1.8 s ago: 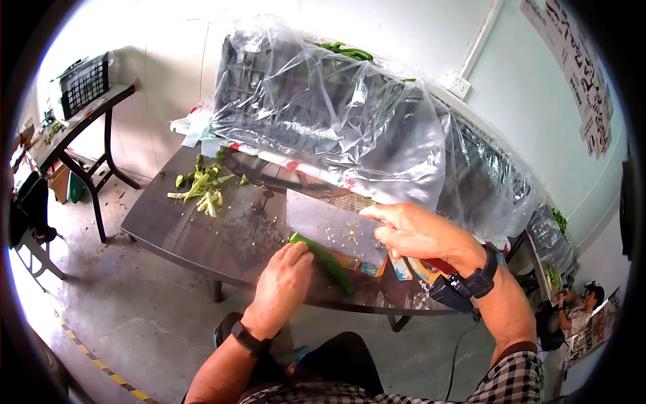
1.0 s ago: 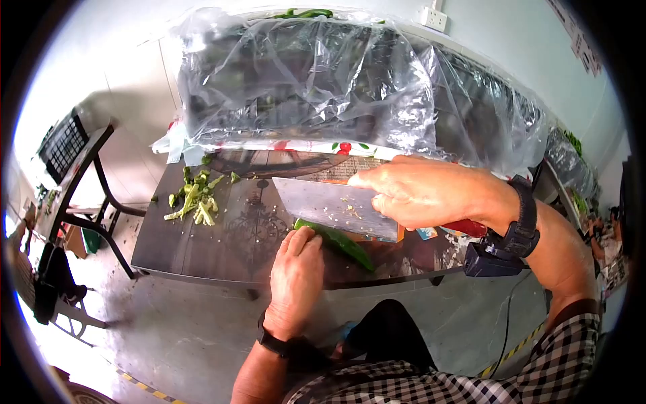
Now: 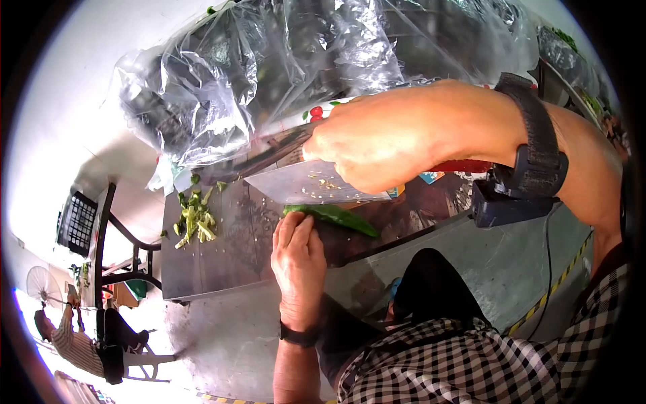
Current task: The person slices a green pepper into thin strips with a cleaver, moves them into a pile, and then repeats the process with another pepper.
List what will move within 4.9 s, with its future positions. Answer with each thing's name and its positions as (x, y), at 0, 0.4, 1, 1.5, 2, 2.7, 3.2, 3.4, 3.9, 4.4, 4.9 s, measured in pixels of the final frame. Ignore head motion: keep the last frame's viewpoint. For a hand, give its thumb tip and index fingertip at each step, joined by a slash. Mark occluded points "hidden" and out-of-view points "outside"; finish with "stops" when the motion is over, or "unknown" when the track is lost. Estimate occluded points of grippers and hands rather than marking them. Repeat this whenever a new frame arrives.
steel cleaver with red handle: (315, 183) (315, 185) (315, 183) (315, 187) (316, 189) (287, 194) (321, 186) (315, 185) (352, 188) (357, 197) (410, 219)
right hand: (359, 167)/(350, 168) (360, 158)/(350, 161) (359, 170)/(349, 171) (364, 178)/(354, 177) (374, 184)/(368, 183) (352, 191)/(352, 183) (381, 191)/(378, 186) (373, 189)/(377, 185) (405, 192)/(399, 183) (407, 194)/(401, 192) (457, 223)/(450, 214)

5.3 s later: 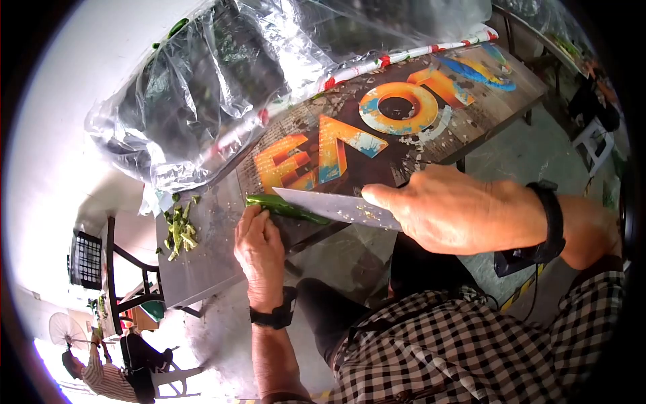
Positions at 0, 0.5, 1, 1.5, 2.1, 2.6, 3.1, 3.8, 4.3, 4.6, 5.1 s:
steel cleaver with red handle: (343, 209) (362, 216) (298, 199) (271, 202) (253, 204) (276, 189) (304, 157) (320, 171) (317, 161) (317, 161) (283, 158)
long green pepper piece: (289, 209) (284, 208) (279, 213) (274, 218) (273, 217) (275, 205) (278, 192) stops
long green pepper half: hidden hidden hidden hidden hidden (281, 220) (284, 218) (290, 219) (285, 221) (295, 220) (283, 222)
left hand: (266, 222)/(266, 213) (272, 223)/(266, 206) (271, 226)/(264, 214) (268, 223)/(261, 213) (270, 223)/(260, 210) (267, 228)/(262, 223) (261, 222)/(255, 216) (262, 211)/(257, 200) (262, 206)/(258, 199) (280, 210)/(277, 201) (265, 220)/(262, 211)
right hand: (408, 218)/(385, 196) (433, 233)/(417, 212) (365, 213)/(342, 189) (326, 207)/(301, 185) (305, 203)/(281, 187) (329, 190)/(318, 179) (363, 162)/(342, 148) (379, 165)/(356, 151) (372, 159)/(352, 146) (376, 159)/(357, 147) (337, 154)/(319, 142)

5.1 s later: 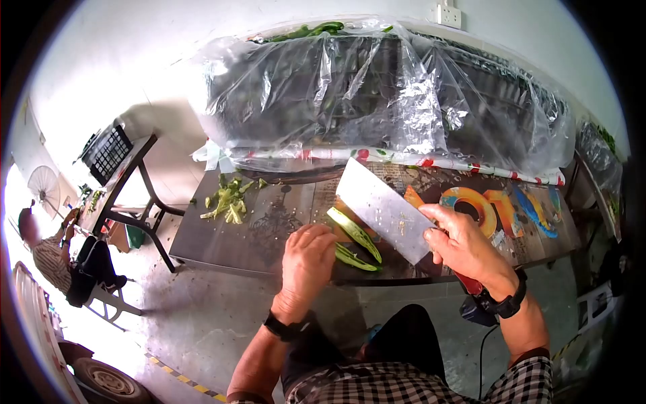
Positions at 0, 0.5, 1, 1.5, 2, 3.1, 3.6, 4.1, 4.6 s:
steel cleaver with red handle: (386, 210) (398, 228) (401, 227) (391, 224) (389, 212) (403, 209) (386, 204) (381, 204) (385, 217)
long green pepper piece: (356, 233) (356, 233) (356, 233) (355, 230) (354, 222) (340, 216) (329, 200) (341, 204) (352, 220)
long green pepper half: (347, 257) (354, 256) (375, 261) stops
left hand: (333, 246)/(335, 238) (345, 240)/(347, 234) (337, 216)/(329, 202) (333, 207)/(325, 210) (332, 198)/(332, 202) (334, 197)/(327, 200) (323, 181)/(327, 182) (321, 189)/(328, 186) (334, 206)/(344, 195)
right hand: (429, 233)/(417, 215) (441, 246)/(430, 228) (441, 245)/(427, 230) (430, 240)/(416, 228) (424, 231)/(410, 217) (435, 228)/(421, 219) (421, 224)/(405, 213) (424, 230)/(406, 217) (430, 253)/(417, 228)

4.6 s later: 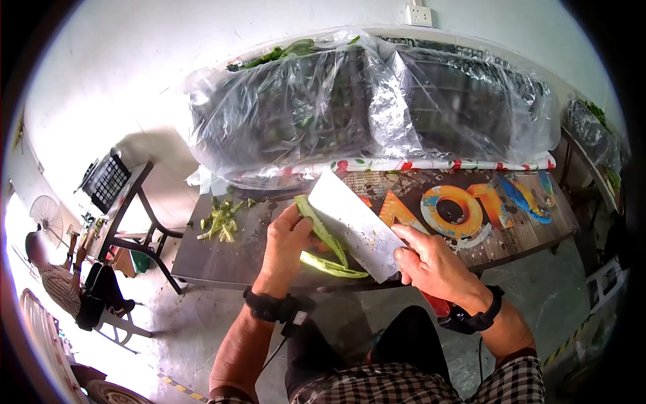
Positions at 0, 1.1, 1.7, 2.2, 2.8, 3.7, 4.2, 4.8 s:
steel cleaver with red handle: (355, 224) (357, 237) (359, 242) (368, 246) (369, 239) (404, 216) (392, 215) (352, 213)
long green pepper piece: (322, 230) (322, 244) (323, 248) (330, 246) (324, 247) (323, 253) (333, 231) (326, 228)
left hand: (311, 218)/(320, 207) (304, 228)/(318, 221) (308, 232)/(322, 224) (316, 228)/(328, 214) (309, 228)/(325, 215) (319, 248)/(327, 241) (331, 224)/(334, 219) (305, 223)/(307, 221)
right hand: (401, 254)/(388, 231) (402, 267)/(390, 243) (401, 264)/(387, 252) (410, 266)/(392, 253) (415, 273)/(402, 250) (458, 251)/(449, 227) (439, 232)/(426, 215) (395, 222)/(380, 213)

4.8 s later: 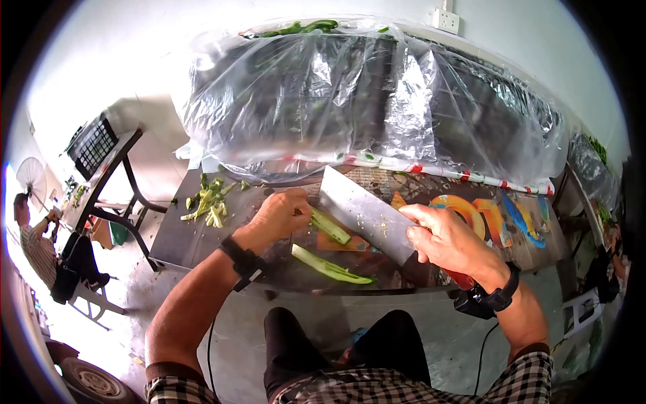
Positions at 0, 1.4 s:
right hand: (414, 231)/(396, 219) (396, 223)/(381, 221)

